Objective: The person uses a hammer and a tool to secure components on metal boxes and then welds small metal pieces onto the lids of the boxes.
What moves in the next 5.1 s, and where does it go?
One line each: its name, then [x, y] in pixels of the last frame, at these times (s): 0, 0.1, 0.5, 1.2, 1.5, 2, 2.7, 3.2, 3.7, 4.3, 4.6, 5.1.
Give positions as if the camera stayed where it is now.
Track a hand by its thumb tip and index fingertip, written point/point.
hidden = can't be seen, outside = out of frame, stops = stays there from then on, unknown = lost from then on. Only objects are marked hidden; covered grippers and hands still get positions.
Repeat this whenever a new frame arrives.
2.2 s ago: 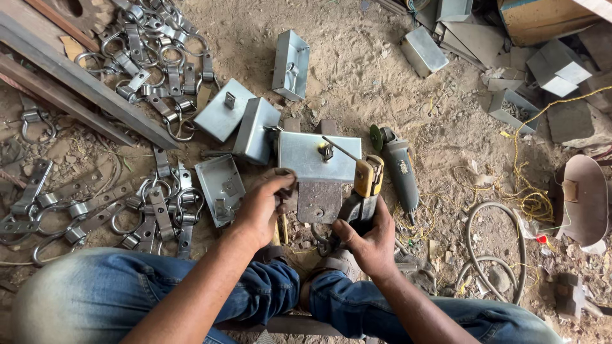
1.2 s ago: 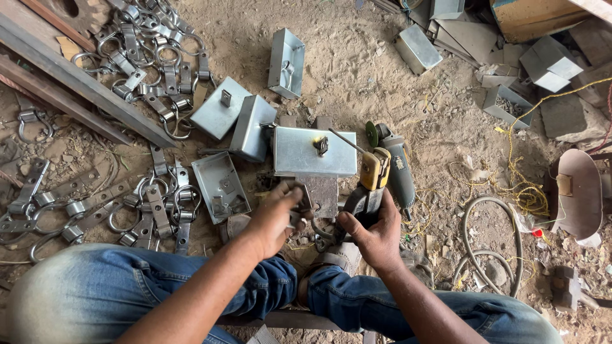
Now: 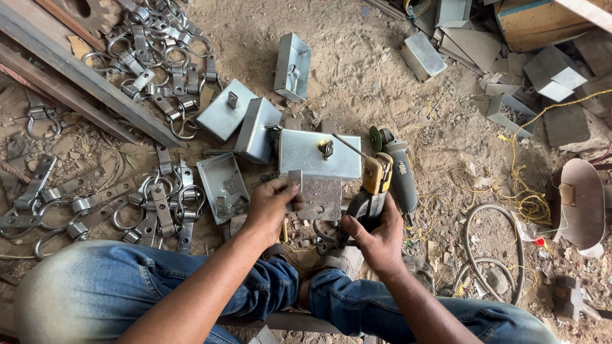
yellow and black welding electrode holder: [373, 189] [373, 189] [363, 193] [358, 196] [346, 192] [338, 195] stops
left hand: [296, 189]/[299, 181] [292, 182]/[287, 173] [290, 182]/[284, 177] [293, 185]/[291, 181] [293, 184]/[280, 190] [293, 185]/[278, 191] [293, 186]/[275, 192] [293, 186]/[277, 193] [292, 187]/[282, 194] [293, 187]/[274, 193] [293, 186]/[276, 194] [294, 187]/[280, 194]
right hand: [344, 219]/[361, 196] [344, 220]/[361, 198] [338, 223]/[355, 205] [334, 228]/[351, 207] [325, 225]/[343, 210] [318, 229]/[339, 215] [319, 230]/[338, 212] [319, 229]/[338, 217] [317, 230]/[338, 218] [319, 230]/[338, 212] [317, 229]/[336, 214] [316, 230]/[335, 216]

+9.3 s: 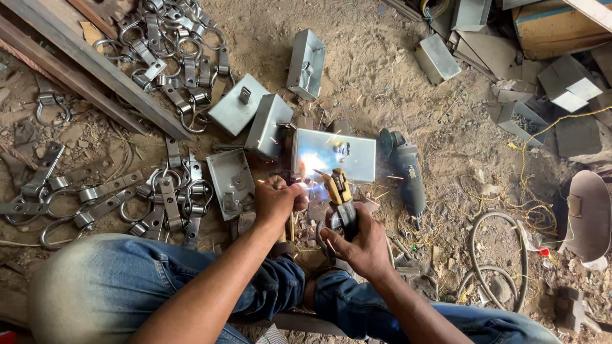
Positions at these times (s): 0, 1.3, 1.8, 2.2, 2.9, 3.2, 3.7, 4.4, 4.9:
left hand: [300, 188]/[287, 191] [304, 189]/[299, 192] [303, 190]/[306, 195] [302, 193]/[305, 197] [301, 190]/[305, 195] [301, 190]/[305, 195] [318, 221]/[332, 242] stops

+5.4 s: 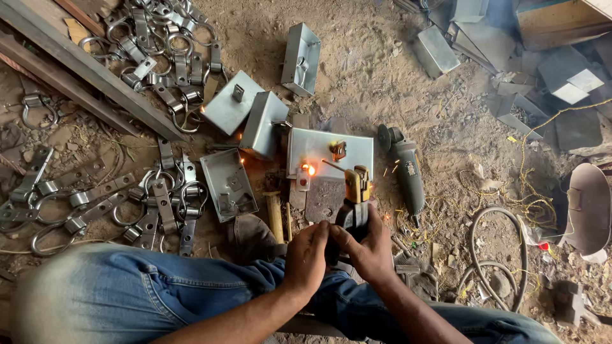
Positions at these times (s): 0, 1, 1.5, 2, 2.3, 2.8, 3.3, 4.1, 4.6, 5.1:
yellow and black welding electrode holder: [357, 199] [331, 185] [330, 188] [331, 190] [331, 190] [382, 175] [428, 172] [405, 169] [391, 171] [391, 169]
small metal tab with a hole: hidden hidden hidden hidden hidden hidden [345, 234] [341, 131] [340, 136] [350, 136]
left hand: [325, 224]/[338, 242] [323, 217]/[341, 236] [323, 217]/[337, 237] [325, 219]/[337, 239] [326, 223]/[333, 235] [345, 248]/[352, 235] [346, 237]/[346, 218] [341, 125]/[335, 119] [339, 130]/[340, 126] [344, 131]/[342, 121]
right hand: [335, 229]/[349, 215] [330, 223]/[347, 181] [327, 224]/[349, 184] [328, 224]/[350, 186] [327, 224]/[346, 186] [361, 208]/[386, 180] [400, 201]/[417, 184] [384, 196]/[403, 180] [371, 195]/[395, 176] [370, 191]/[392, 176]

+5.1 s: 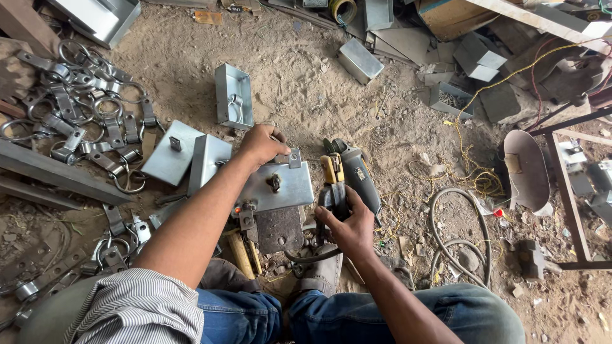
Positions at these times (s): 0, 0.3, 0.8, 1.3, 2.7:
right hand: [318, 211]/[338, 189] [316, 211]/[336, 190] [316, 211]/[335, 190] [316, 208]/[333, 188] [312, 209]/[328, 196]

